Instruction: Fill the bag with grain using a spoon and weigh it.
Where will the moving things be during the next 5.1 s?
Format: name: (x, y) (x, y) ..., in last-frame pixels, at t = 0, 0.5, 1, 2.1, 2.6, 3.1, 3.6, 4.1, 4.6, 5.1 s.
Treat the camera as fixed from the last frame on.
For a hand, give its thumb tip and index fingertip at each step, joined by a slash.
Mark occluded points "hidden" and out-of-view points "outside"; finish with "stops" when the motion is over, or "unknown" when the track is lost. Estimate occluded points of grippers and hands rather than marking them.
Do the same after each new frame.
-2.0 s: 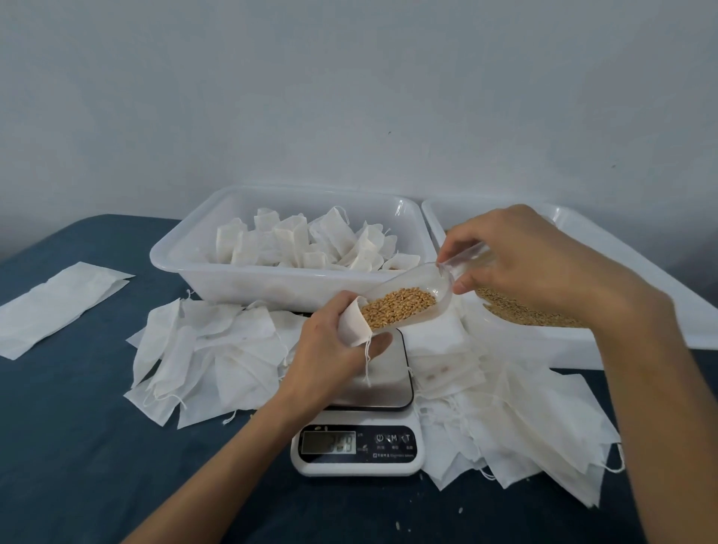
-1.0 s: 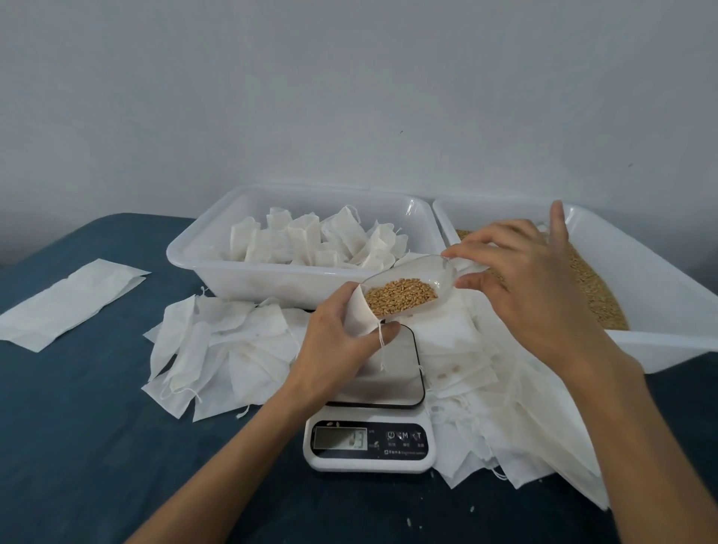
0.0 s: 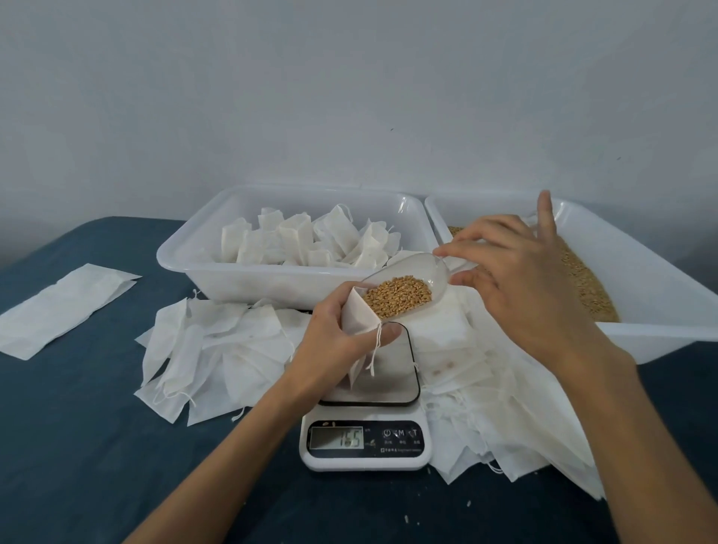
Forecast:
clear plastic scoop: (424, 278) (425, 272) (426, 270) (423, 272) (423, 272) (422, 273) (419, 284) (479, 264) (523, 295) (522, 298)
left hand: (402, 326)/(383, 289) (400, 326)/(385, 291) (400, 325)/(381, 288) (398, 323)/(381, 288) (396, 323)/(381, 290) (392, 318)/(379, 287) (388, 320)/(378, 290) (378, 292)/(377, 286) (385, 312)/(379, 286) (383, 314)/(380, 288)
right hand: (454, 275)/(440, 251) (462, 264)/(447, 243) (462, 263)/(450, 237) (457, 265)/(449, 238) (457, 265)/(448, 238) (454, 269)/(443, 242) (449, 285)/(442, 265) (501, 278)/(500, 262) (546, 311)/(556, 301) (472, 272)/(472, 268)

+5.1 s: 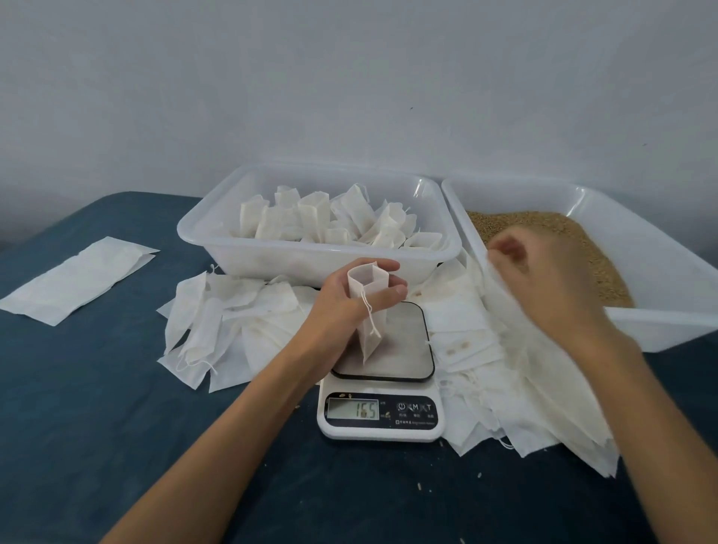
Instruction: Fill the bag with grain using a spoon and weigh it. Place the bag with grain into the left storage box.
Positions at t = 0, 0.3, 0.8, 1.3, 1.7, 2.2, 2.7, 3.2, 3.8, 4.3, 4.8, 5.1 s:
small white drawstring bag: (369, 307) (370, 308) (369, 309) (369, 308) (348, 255) (330, 211) (329, 189) (357, 202) hidden hidden hidden hidden
left hand: (402, 292)/(399, 267) (397, 279)/(404, 274) (404, 287)/(404, 270) (401, 287)/(402, 274) (357, 214)/(378, 224) (332, 189)/(352, 193) (320, 168)/(342, 166) (355, 205)/(363, 180) (445, 305)/(450, 306) (457, 316)/(457, 314) (455, 300)/(455, 298) (454, 307)/(462, 310)
right hand: (491, 253)/(491, 250) (412, 304)/(412, 308) (415, 309)/(413, 314) (412, 311)/(411, 315) (422, 300)/(420, 303) (430, 290)/(429, 296) (432, 288)/(431, 295) (436, 285)/(435, 292) (474, 256)/(468, 261) (475, 254)/(470, 260) (473, 257)/(470, 258) (463, 261)/(459, 249)

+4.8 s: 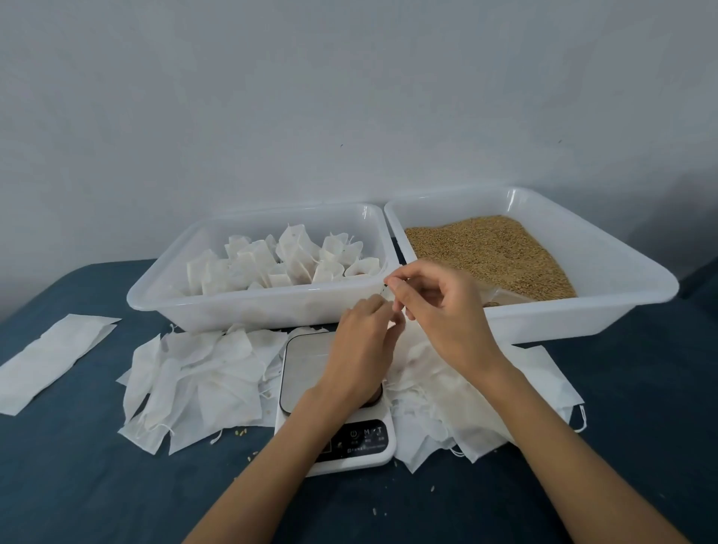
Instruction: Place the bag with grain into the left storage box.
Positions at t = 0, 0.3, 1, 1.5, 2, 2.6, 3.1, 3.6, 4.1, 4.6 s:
small white drawstring bag: (390, 301) (392, 300) (284, 335) (363, 292) (365, 305) (369, 298) (361, 295) (355, 298) (359, 311) (325, 315)
left hand: (397, 321)/(397, 318) (390, 328)/(397, 330) (263, 346)/(267, 347) (353, 291)/(356, 289) (352, 312)/(356, 304) (363, 307)/(351, 307) (349, 306)/(351, 298) (336, 299)/(340, 293) (375, 313)/(348, 267) (357, 306)/(346, 300)
right hand: (391, 281)/(389, 283) (379, 288)/(376, 277) (373, 297)/(366, 295) (365, 302)/(369, 299) (380, 305)/(379, 308) (379, 290)/(388, 301) (388, 289)/(392, 299) (363, 309)/(375, 329) (380, 294)/(400, 323) (462, 266)/(459, 252)

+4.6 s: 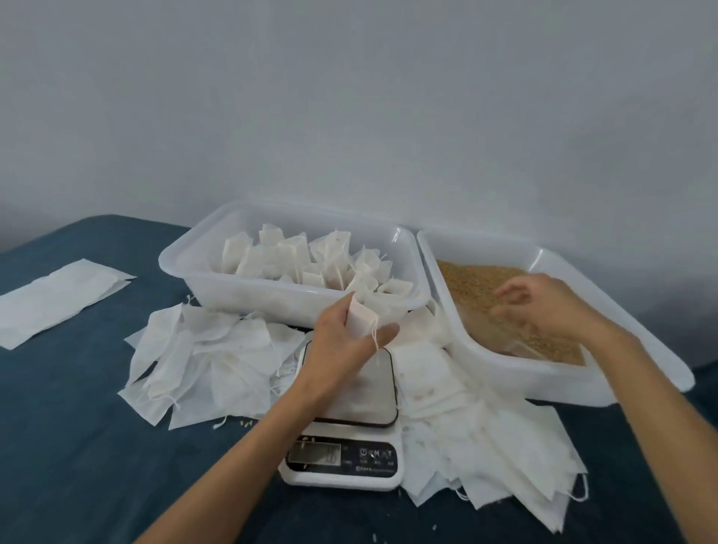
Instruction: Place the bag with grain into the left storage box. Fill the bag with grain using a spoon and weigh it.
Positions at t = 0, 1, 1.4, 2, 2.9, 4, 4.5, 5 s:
clear plastic scoop: (496, 334) (541, 307) (548, 327) (525, 298) (447, 297) (432, 299) (430, 301) (430, 304)
small white drawstring bag: (362, 325) (362, 327) (365, 332) (366, 336) (370, 341) (369, 347) (365, 351) (364, 353)
left hand: (397, 324)/(386, 316) (391, 333)/(382, 313) (395, 341)/(386, 321) (396, 343)/(386, 322) (401, 344)/(390, 332) (403, 349)/(398, 321) (398, 347)/(395, 328) (393, 346)/(392, 328)
right hand: (492, 310)/(490, 296) (577, 298)/(572, 293) (564, 321)/(577, 311) (555, 309)/(560, 312) (476, 301)/(460, 277) (469, 286)/(451, 266) (466, 289)/(449, 268) (467, 296)/(451, 276)

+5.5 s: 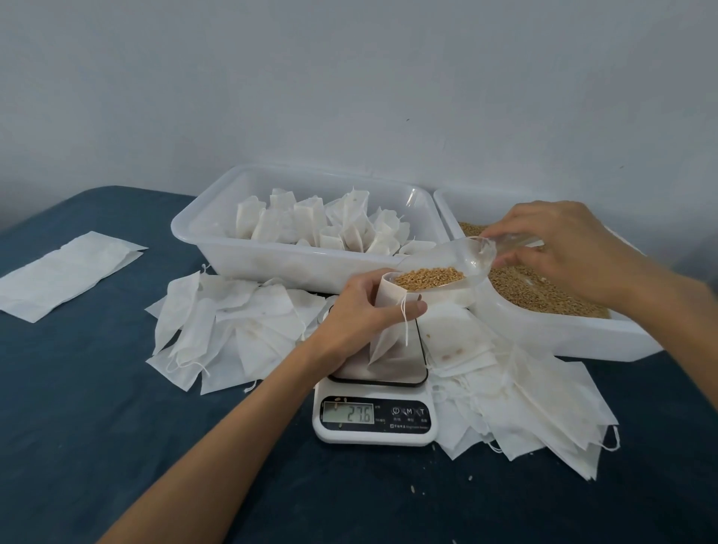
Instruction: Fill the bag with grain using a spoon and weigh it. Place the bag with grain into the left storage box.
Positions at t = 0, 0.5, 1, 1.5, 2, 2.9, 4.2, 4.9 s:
clear plastic scoop: (460, 264) (518, 240) (532, 284) (589, 287) stops
small white drawstring bag: (390, 314) (389, 313) (389, 313) (383, 298) (324, 218) hidden hidden hidden
small white drawstring bag: hidden hidden hidden hidden hidden (481, 293) (430, 295) (432, 283)
left hand: (421, 305)/(419, 286) (419, 297)/(415, 281) (420, 301)/(415, 277) (394, 264)/(411, 274) (326, 213)/(341, 213) (450, 311)/(456, 319) (427, 307)/(429, 305) (406, 279)/(412, 272)
right hand: (495, 262)/(481, 240) (531, 260)/(532, 241) (553, 307)/(570, 298) (473, 262)/(468, 267) (503, 260)/(496, 265) (510, 261)/(502, 260) (445, 296)/(448, 290) (454, 287)/(445, 291)

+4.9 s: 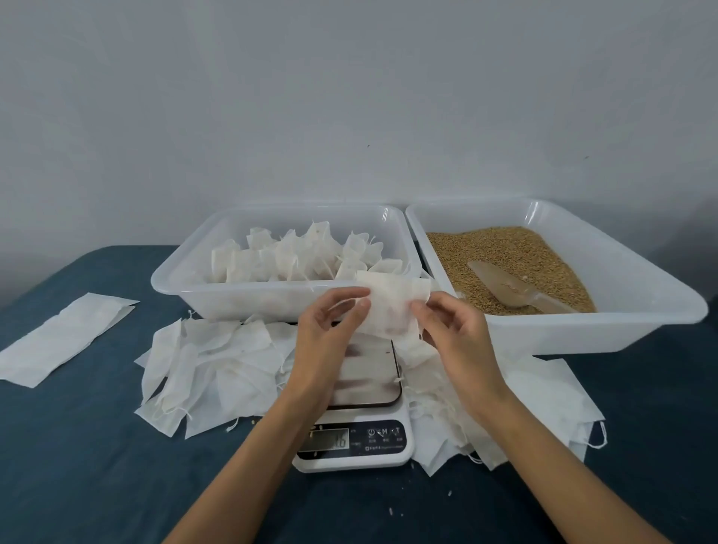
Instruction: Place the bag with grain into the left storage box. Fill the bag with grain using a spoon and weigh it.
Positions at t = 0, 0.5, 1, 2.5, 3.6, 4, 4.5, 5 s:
clear plastic scoop: (514, 289) (514, 289) (514, 289) (514, 289) (510, 285) (543, 274) (490, 268) (498, 238)
small white drawstring bag: (392, 302) (398, 299) (394, 306) (389, 342) (338, 325) stops
left hand: (367, 301)/(372, 294) (372, 309)/(382, 302) (362, 309)/(372, 299) (389, 358)/(400, 300) (369, 312)/(361, 293) (363, 306)/(357, 287) (372, 316)/(366, 299) (372, 312)/(363, 295)
right hand: (412, 303)/(405, 308) (424, 297)/(419, 310) (414, 302)/(420, 330) (413, 308)/(388, 327) (534, 308)/(544, 306) (597, 245)/(585, 246) (509, 270)/(512, 272) (521, 251)/(529, 253)

